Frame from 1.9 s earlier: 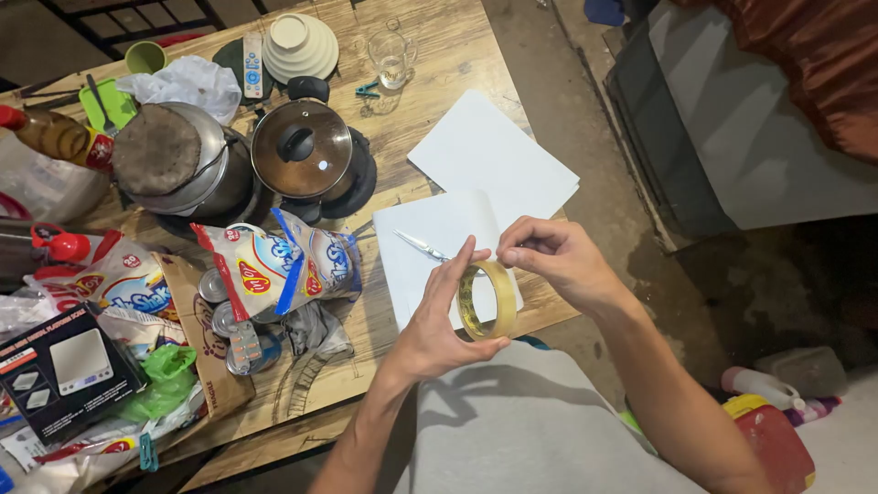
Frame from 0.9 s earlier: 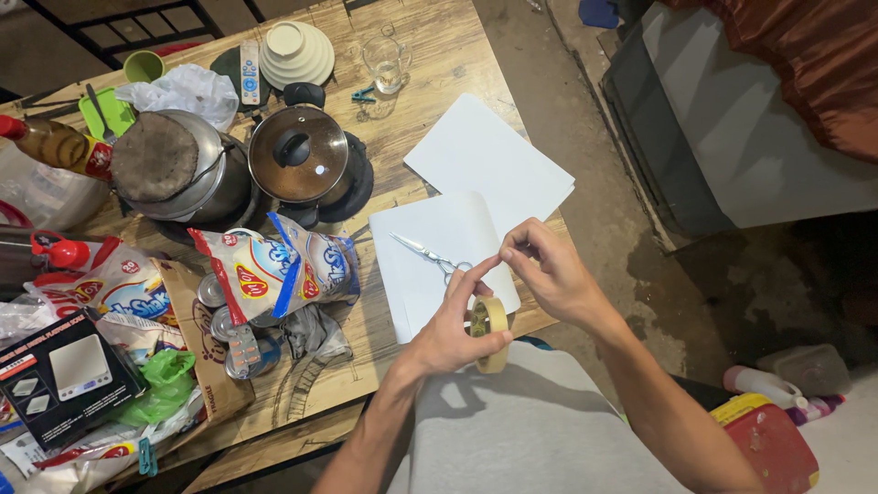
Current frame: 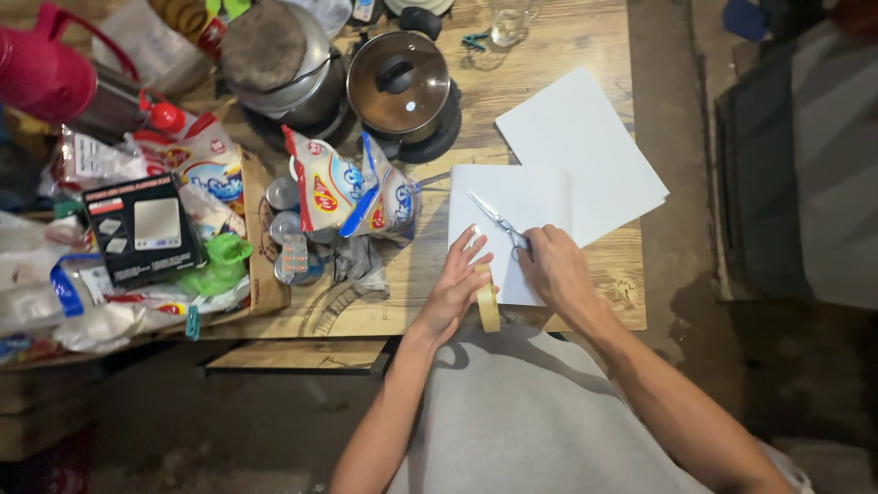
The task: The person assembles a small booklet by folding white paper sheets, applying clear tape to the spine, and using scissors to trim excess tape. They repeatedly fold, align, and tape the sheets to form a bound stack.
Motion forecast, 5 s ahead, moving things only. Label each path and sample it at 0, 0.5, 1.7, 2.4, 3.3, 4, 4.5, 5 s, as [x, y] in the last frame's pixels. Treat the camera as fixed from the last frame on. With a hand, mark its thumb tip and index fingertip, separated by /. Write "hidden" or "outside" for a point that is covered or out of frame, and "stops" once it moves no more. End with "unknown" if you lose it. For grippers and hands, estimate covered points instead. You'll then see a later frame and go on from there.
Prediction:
silver scissors: [508, 228] [514, 210] [522, 218] [526, 238] [509, 243] [515, 206] [511, 220] [514, 178]
left hand: [487, 275]/[475, 228] [480, 275]/[472, 226] [491, 279]/[484, 229] [488, 277]/[473, 222] [486, 279]/[471, 225] [488, 278]/[459, 218] stops
right hand: [520, 253]/[527, 241] [548, 236]/[549, 223] [565, 239]/[546, 241] [580, 259]/[564, 260] [563, 258]/[548, 261] [550, 244]/[544, 232] [530, 254]/[532, 231] [514, 213]/[517, 193]

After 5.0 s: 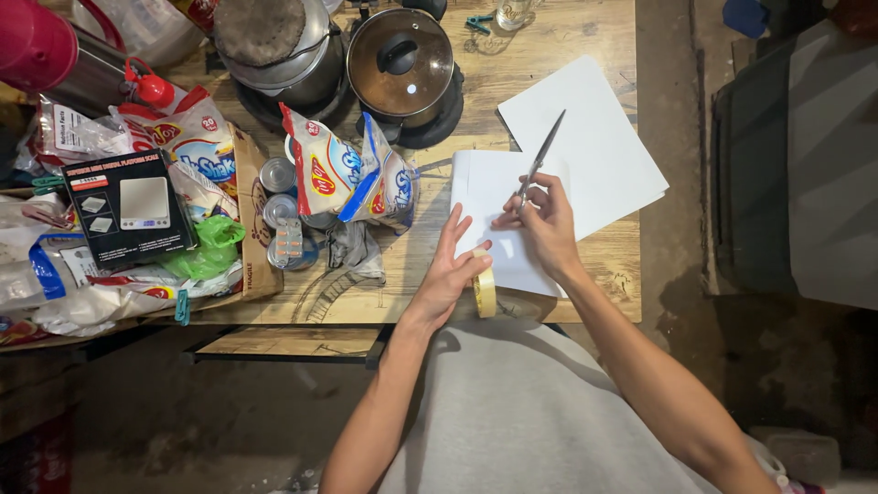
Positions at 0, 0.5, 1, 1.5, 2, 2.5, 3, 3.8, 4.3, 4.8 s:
roll of clear tape: [483, 284] [413, 296] stops
silver scissors: [536, 165] [523, 173] [521, 173] [520, 177] [520, 182] [528, 175] [531, 215] [518, 217] [531, 223] [531, 223]
left hand: [489, 261]/[458, 203] [430, 288]/[382, 247] [433, 291]/[404, 251] [463, 209]/[422, 169] [534, 141]/[488, 74] [482, 197]/[445, 168] [479, 220]/[451, 188] [487, 228]/[456, 179] [487, 231]/[457, 182] [504, 236]/[511, 193]
right hand: [519, 203]/[522, 183] [506, 204]/[511, 184] [508, 205]/[511, 185] [513, 207]/[513, 188] [517, 209]/[517, 189] [517, 205]/[518, 188] [532, 245]/[543, 224] [522, 251]/[525, 233] [503, 238]/[502, 224] [498, 160]/[499, 160]

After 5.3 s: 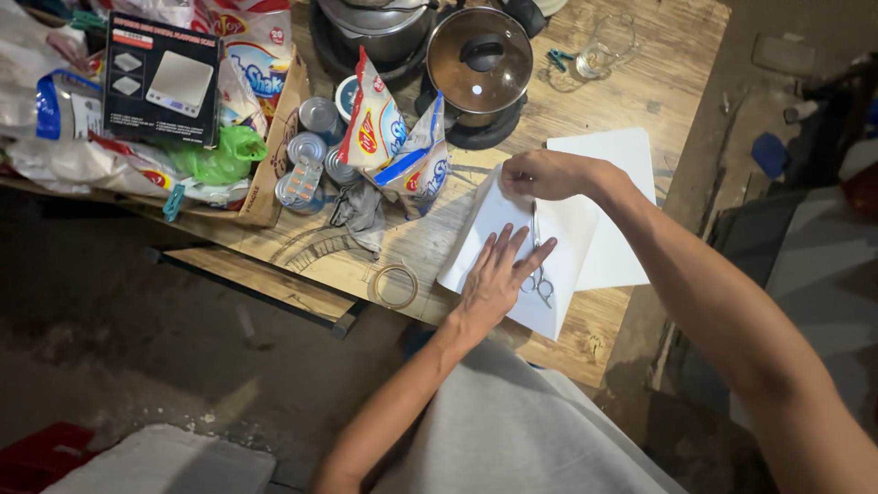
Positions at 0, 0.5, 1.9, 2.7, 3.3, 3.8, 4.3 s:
folded white paper booklet: [520, 250] [520, 250] [520, 250] [520, 250] [539, 252] stops
left hand: [517, 263]/[553, 240] [519, 265]/[556, 243] [528, 256]/[531, 223] [548, 287]/[573, 307] [500, 262]/[486, 226] [494, 264]/[487, 228] [493, 266]/[486, 227]
right hand: [510, 189]/[512, 189] [507, 197]/[511, 195] [558, 184]/[555, 178] [580, 311]/[575, 304] [566, 257]/[558, 260] [507, 242]/[511, 247] [506, 246]/[505, 249]

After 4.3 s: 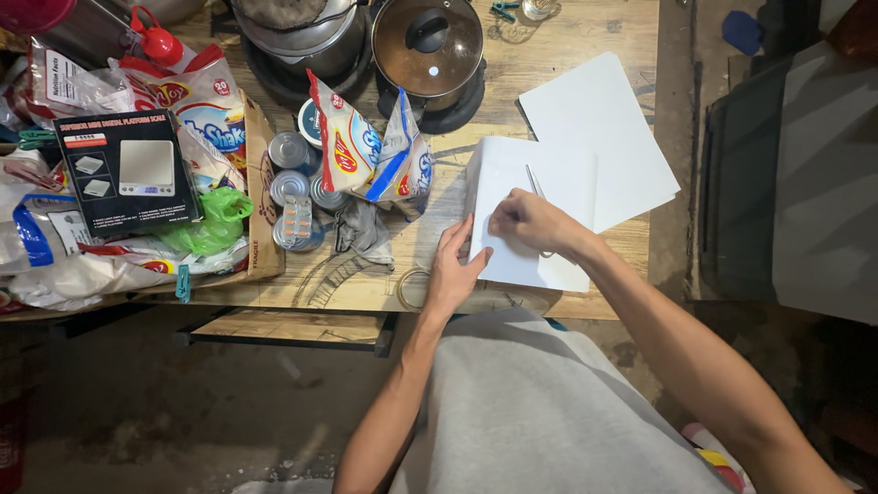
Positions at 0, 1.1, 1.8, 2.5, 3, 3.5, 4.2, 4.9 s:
silver scissors: [538, 199] [538, 199] [538, 199] [597, 218] [608, 268] [594, 273] [592, 274] [595, 287]
folded white paper booklet: [532, 213] [532, 212] [527, 214] [514, 221] [500, 212] [500, 212] [500, 213] [508, 220]
left hand: [491, 250]/[471, 215] [487, 251]/[470, 214] [484, 249]/[466, 215] [498, 194]/[468, 176] [504, 165]/[480, 153] [528, 188]/[520, 147] [573, 222]/[568, 176] [550, 230]/[561, 191]
right hand: [496, 228]/[497, 230] [488, 241]/[494, 232] [501, 234]/[508, 220] [590, 229]/[597, 215] [606, 271]/[610, 264] [594, 279]/[598, 268] [594, 280]/[595, 268] [592, 232]/[603, 206]

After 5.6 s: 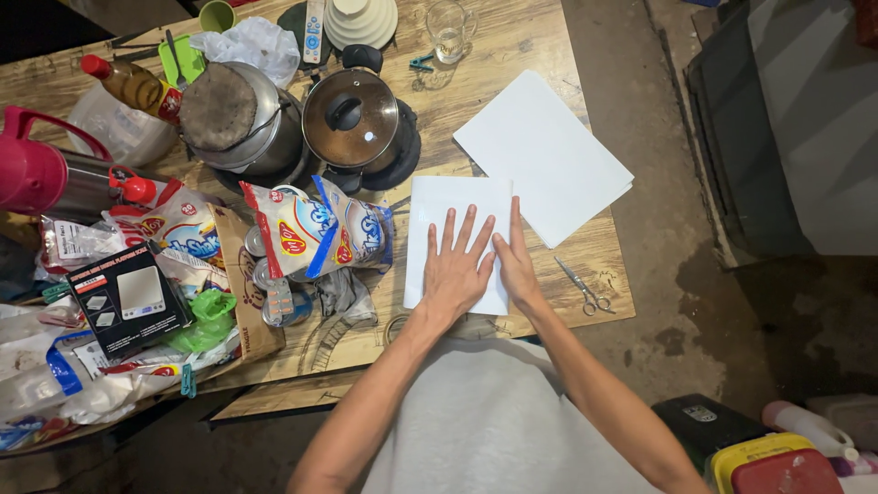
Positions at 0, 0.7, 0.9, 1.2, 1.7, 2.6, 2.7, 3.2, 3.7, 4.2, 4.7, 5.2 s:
folded white paper booklet: [461, 244] [456, 240] [455, 244] [456, 242] [450, 243] [457, 243] [458, 244] [451, 248] [477, 255] [485, 253] [472, 258] [464, 262]
left hand: [491, 258]/[493, 218] [505, 297]/[491, 253] [511, 318]/[490, 271] [493, 337]/[475, 314] [487, 301]/[499, 301] [444, 236]/[424, 207] [431, 236]/[394, 205] [427, 242]/[414, 219] [429, 266]/[459, 256] [434, 265]/[457, 262] [419, 266]/[420, 252] [408, 266]/[418, 247]
right hand: [496, 238]/[515, 201] [499, 227]/[514, 199] [497, 227]/[511, 197] [495, 226]/[511, 195] [490, 227]/[507, 196] [492, 228]/[508, 197] [492, 229]/[510, 198] [487, 229]/[506, 195] [454, 251]/[468, 194] [439, 261]/[444, 206] [412, 271]/[417, 216] [402, 272]/[393, 222]

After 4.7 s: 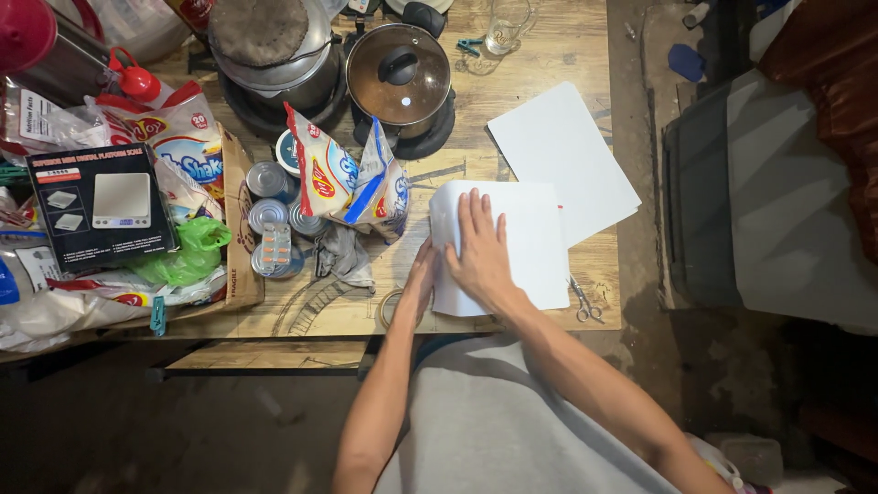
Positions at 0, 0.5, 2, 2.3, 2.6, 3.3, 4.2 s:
folded white paper booklet: [499, 247] [493, 249] [488, 255] [490, 256] [491, 256] [484, 257] [473, 246]
left hand: [436, 248]/[433, 235] [431, 244]/[438, 229] [427, 248]/[435, 233] [455, 248]/[430, 221] [479, 257]/[464, 220] [528, 259]/[510, 218] [525, 286]/[514, 245]
right hand: [449, 247]/[467, 193] [433, 247]/[439, 195] [472, 230]/[488, 188] [559, 230]/[539, 218] [561, 232]/[538, 217] [525, 239]/[530, 214] [521, 235]/[525, 212]

